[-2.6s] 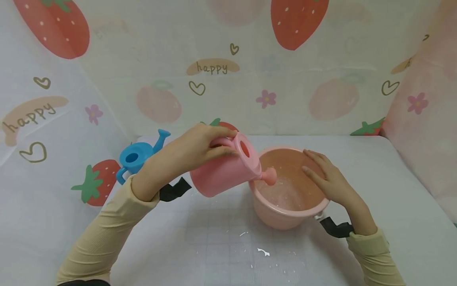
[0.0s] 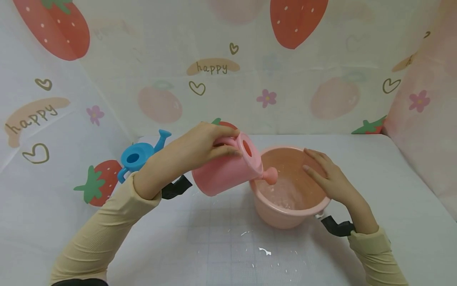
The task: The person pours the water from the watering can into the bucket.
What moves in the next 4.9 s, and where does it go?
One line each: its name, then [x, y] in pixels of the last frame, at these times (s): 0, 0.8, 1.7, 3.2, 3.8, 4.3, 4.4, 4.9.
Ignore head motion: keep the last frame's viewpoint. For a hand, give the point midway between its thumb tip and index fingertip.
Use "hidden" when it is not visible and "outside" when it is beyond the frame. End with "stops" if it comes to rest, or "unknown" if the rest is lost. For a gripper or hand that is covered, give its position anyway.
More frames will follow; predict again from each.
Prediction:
pink watering can: [226, 167] [228, 166] [231, 163] [230, 158] [229, 157] [229, 155] stops
left hand: [232, 149] [238, 149] [243, 150] [248, 145] [248, 143] [247, 143] [246, 143] [244, 141]

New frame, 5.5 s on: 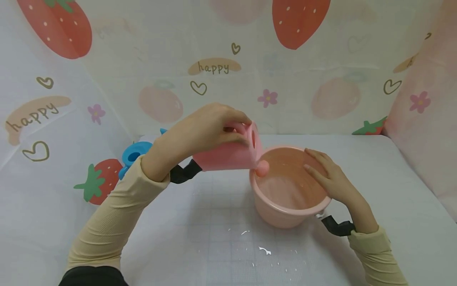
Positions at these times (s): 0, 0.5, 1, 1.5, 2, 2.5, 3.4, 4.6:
pink watering can: [226, 150] [223, 150] [218, 149] [214, 148] [210, 149] [209, 152] [207, 159] [203, 164]
left hand: [245, 137] [241, 134] [234, 131] [226, 130] [216, 129] [209, 132] [200, 143] [185, 151]

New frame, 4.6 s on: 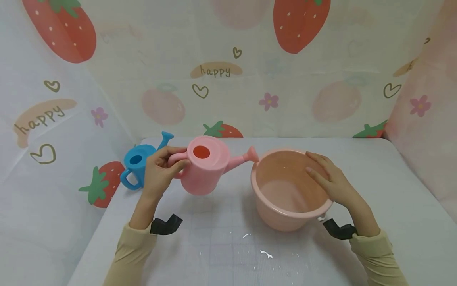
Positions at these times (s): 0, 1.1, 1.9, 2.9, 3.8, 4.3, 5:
pink watering can: [204, 166] [191, 169] [183, 174] [175, 174] stops
left hand: [187, 153] [173, 163] [167, 169] [159, 173] stops

